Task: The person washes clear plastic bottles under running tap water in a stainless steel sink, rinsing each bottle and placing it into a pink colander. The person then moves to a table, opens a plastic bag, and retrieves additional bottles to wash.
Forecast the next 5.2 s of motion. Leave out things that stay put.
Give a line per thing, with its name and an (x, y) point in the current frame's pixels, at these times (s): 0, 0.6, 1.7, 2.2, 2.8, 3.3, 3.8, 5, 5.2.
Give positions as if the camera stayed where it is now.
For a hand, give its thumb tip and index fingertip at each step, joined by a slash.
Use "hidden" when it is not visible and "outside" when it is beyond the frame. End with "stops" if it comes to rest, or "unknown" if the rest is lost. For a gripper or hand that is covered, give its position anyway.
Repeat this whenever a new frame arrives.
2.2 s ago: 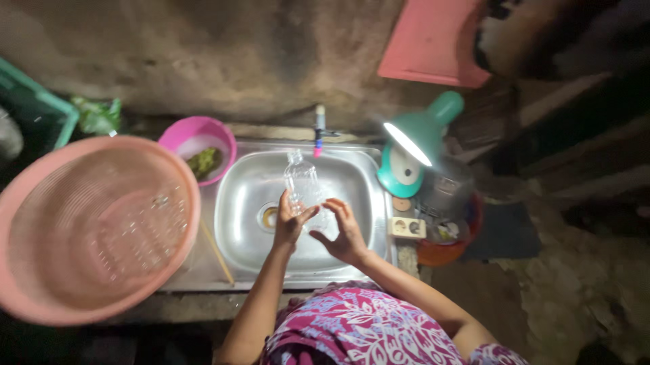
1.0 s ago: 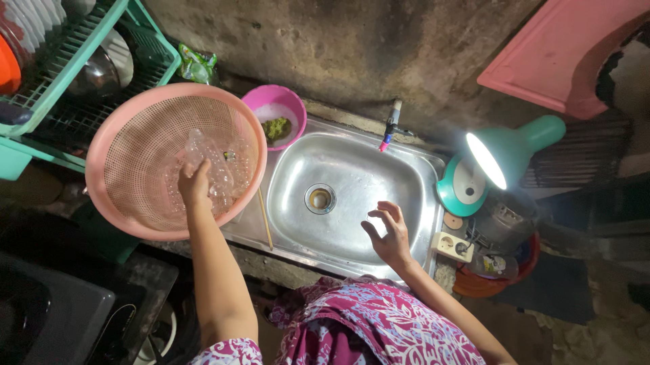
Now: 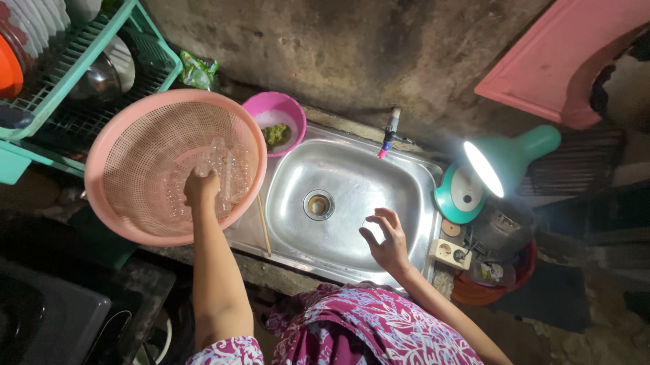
left hand: (214, 170)/(195, 167) (283, 187)/(259, 166) (287, 199)/(267, 168) (328, 229)/(333, 225) (337, 228)/(350, 222) (388, 266)/(385, 220) (445, 340)/(459, 305) outside/(511, 349) outside
right hand: (361, 230)/(369, 219) (362, 232)/(368, 221) (377, 232)/(381, 204) (374, 235)/(375, 234) (375, 256)/(378, 249) (400, 298)/(420, 264) (472, 364)/(476, 356) outside outside

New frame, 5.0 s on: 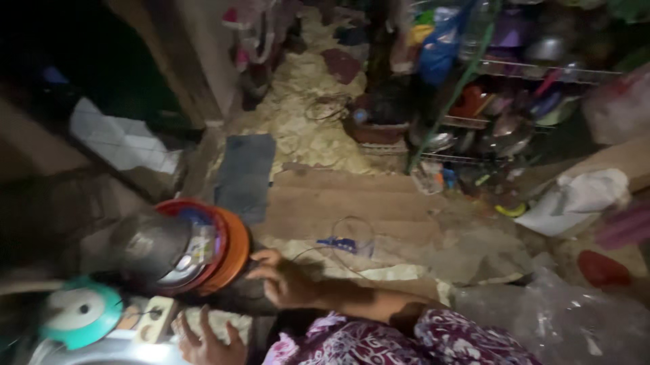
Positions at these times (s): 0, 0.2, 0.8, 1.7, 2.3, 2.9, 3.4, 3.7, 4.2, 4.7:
left hand: (230, 321)/(205, 308) (290, 290)/(277, 281) (471, 200)/(470, 167) (642, 274)/outside outside outside outside outside outside (637, 290)/(629, 295)
right hand: (265, 281)/(255, 272) (308, 288)/(297, 270) (477, 199)/(513, 172) outside outside outside outside outside outside outside

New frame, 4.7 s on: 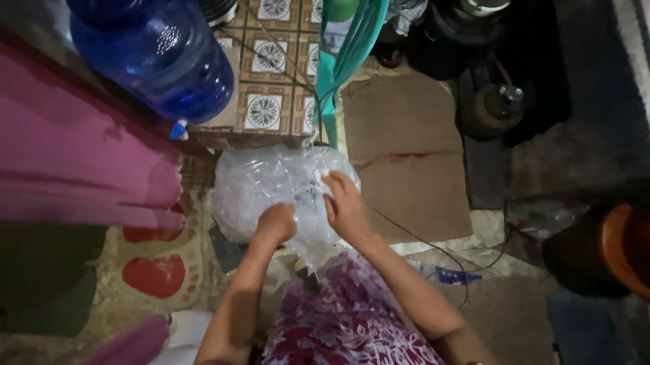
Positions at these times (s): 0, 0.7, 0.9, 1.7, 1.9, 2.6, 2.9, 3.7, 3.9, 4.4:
left hand: (289, 219)/(291, 215) (296, 213)/(296, 202) (300, 204)/(295, 188) (302, 177)/(294, 161) (301, 177)/(293, 161) (301, 197)/(291, 180) (301, 204)/(290, 189) (304, 214)/(297, 188) (301, 222)/(297, 194) (268, 210)/(294, 191)
right hand: (326, 197)/(325, 179) (309, 214)/(306, 199) (306, 208)/(305, 191) (298, 225)/(298, 211) (294, 222)/(295, 217) (311, 182)/(312, 169) (315, 169)/(320, 154) (322, 195)/(322, 189) (330, 207)/(328, 200) (319, 206)/(321, 169)

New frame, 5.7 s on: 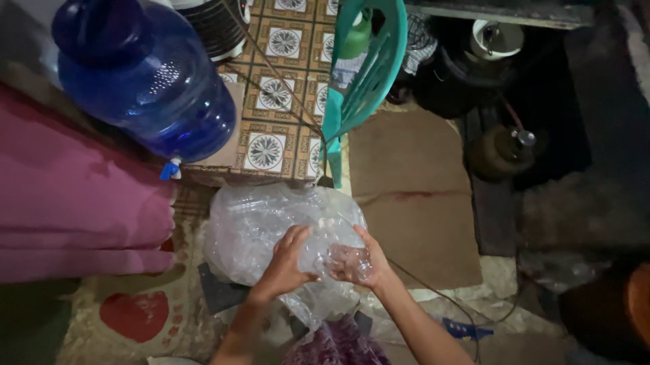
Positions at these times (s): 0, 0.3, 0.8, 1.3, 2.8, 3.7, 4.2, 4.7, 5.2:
bunch of clear plastic bottles: (330, 255) (325, 264) (315, 257) (299, 250) (298, 237) (279, 270) (275, 266) (278, 260) (285, 260)
left hand: (315, 279)/(308, 231) (318, 308)/(328, 262) (312, 307)/(324, 253) (302, 254)/(297, 235) (289, 275)/(307, 234) (262, 286)/(283, 239) (255, 274)/(274, 232) (261, 266)/(280, 240) (268, 267)/(286, 239)
right hand: (359, 226)/(333, 246) (353, 229)/(330, 241) (336, 221)/(308, 243) (312, 243)/(328, 234) (311, 205)/(315, 200) (315, 252)/(326, 235) (308, 260)/(326, 244) (316, 251)/(335, 221) (317, 248)/(330, 217)

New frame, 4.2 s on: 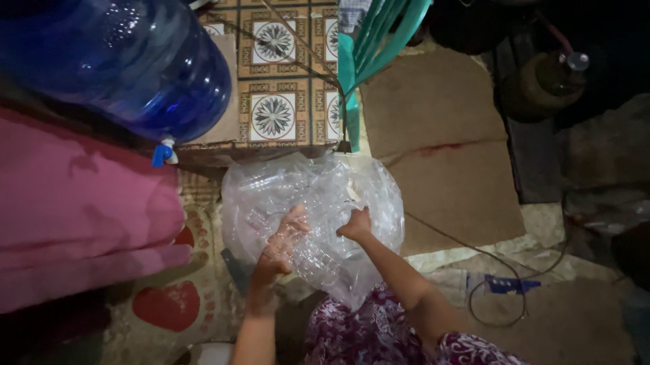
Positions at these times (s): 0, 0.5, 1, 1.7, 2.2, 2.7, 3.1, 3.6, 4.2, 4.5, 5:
bunch of clear plastic bottles: (308, 253) (311, 246) (319, 244) (323, 240) (326, 244) (288, 233) (320, 241) (387, 250) (500, 263) outside outside
left hand: (286, 268)/(300, 211) (291, 258)/(309, 220) (300, 257)/(315, 219) (310, 258)/(315, 207) (306, 259)/(311, 209) (203, 280)/(261, 218) (241, 300)/(291, 228) (302, 291)/(350, 210) (422, 311)/(436, 216) (576, 336)/(574, 211) outside
right hand: (337, 235)/(355, 215) (346, 224)/(362, 187) (346, 221)/(357, 184) (351, 215)/(360, 189) (344, 240)/(346, 214) (357, 261)/(351, 228) (414, 239)/(376, 226) (480, 322)/(438, 246) outside/(556, 269) outside outside

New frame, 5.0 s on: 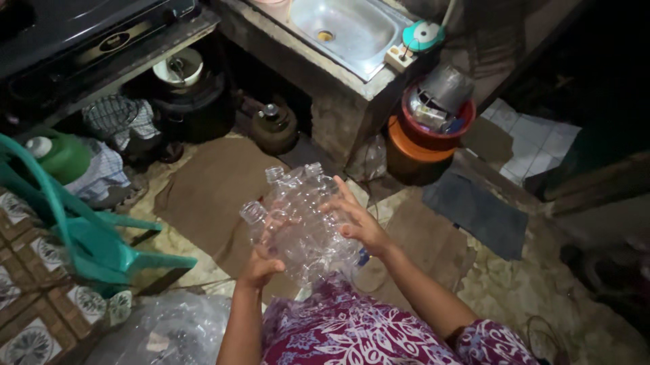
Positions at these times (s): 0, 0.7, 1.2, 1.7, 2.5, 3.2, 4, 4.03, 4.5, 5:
bunch of clear plastic bottles: (305, 225) (310, 114) (295, 35) (320, 6) outside outside (348, 16) (348, 18) (344, 34) (348, 36)
left hand: (282, 271)/(281, 222) (289, 138)/(302, 111) (271, 39)/(286, 25) (301, 3)/(315, 2) outside outside (338, 17)/(339, 8) (338, 19)/(339, 9) (326, 32)/(329, 17) (329, 43)/(333, 27)
right hand: (344, 230)/(324, 209) (340, 116)/(331, 110) (325, 34)/(328, 31) (351, 9)/(349, 11) outside outside (363, 3)/(360, 25) (363, 5)/(360, 27) (357, 30)/(357, 53) (355, 30)/(357, 52)

